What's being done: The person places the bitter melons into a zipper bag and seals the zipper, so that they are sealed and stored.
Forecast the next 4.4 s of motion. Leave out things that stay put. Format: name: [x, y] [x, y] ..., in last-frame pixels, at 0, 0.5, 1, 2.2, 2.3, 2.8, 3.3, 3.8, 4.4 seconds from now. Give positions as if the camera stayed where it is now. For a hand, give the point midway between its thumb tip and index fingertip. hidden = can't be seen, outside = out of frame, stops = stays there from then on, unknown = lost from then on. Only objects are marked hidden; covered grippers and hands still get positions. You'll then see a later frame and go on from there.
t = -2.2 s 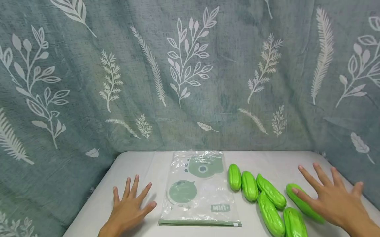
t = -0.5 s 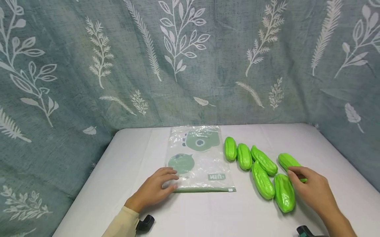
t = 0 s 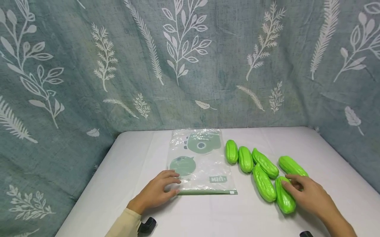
green bitter melon: [285, 195] [286, 197] [287, 189] [283, 179] [283, 178] [281, 175] [274, 168] [258, 163] [235, 167]
left hand: [184, 185] [184, 187] [183, 185] [185, 180] [185, 178] [185, 178] [187, 176] stops
right hand: [284, 175] [280, 177] [287, 169] [286, 165] [285, 164] [283, 164] [275, 160] [260, 158] [238, 163]

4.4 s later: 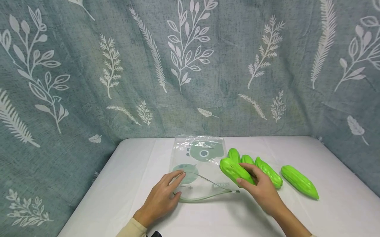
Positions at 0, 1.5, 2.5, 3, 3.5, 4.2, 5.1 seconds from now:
green bitter melon: [237, 173] [208, 191] [200, 186] [197, 183] [196, 179] [193, 175] [185, 170]
right hand: [240, 169] [212, 187] [206, 182] [203, 180] [203, 175] [203, 179] [197, 176]

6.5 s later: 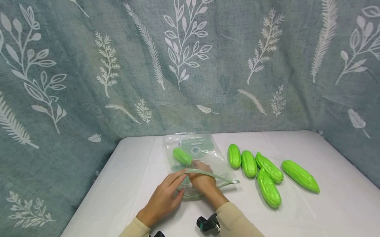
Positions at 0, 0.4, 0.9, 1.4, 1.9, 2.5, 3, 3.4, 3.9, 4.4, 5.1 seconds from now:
right hand: [194, 164] [194, 162] [193, 175] [198, 183] [225, 178] [252, 166] [270, 168] [270, 175] [268, 178] stops

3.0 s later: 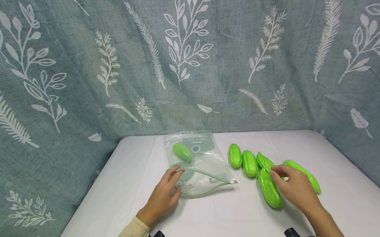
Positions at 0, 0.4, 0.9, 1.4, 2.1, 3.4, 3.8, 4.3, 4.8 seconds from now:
green bitter melon: [270, 189] [270, 189] [268, 189] [268, 188] [269, 185] [263, 175] [260, 175] [255, 175] [250, 175]
right hand: [271, 168] [271, 175] [269, 178] [268, 180] [269, 179] [266, 169] [264, 169] [261, 169] [256, 171]

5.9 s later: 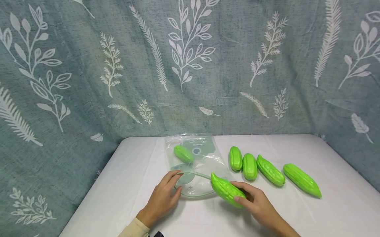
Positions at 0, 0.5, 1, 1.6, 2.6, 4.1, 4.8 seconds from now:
green bitter melon: [229, 192] [218, 193] [212, 191] [207, 187] [204, 186] [201, 181] [198, 172]
right hand: [235, 187] [223, 188] [216, 187] [211, 183] [208, 184] [207, 182] [204, 178]

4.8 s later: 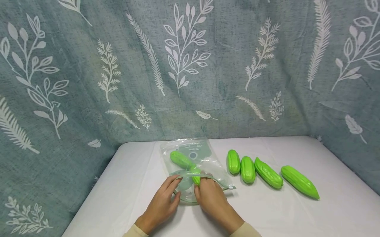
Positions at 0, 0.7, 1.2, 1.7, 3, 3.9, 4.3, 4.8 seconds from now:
green bitter melon: [196, 175] [197, 173] [197, 172] [197, 169] [196, 163] [195, 159] stops
right hand: [202, 182] [202, 178] [202, 173] [203, 173] [202, 169] [201, 170] [198, 179] [200, 187]

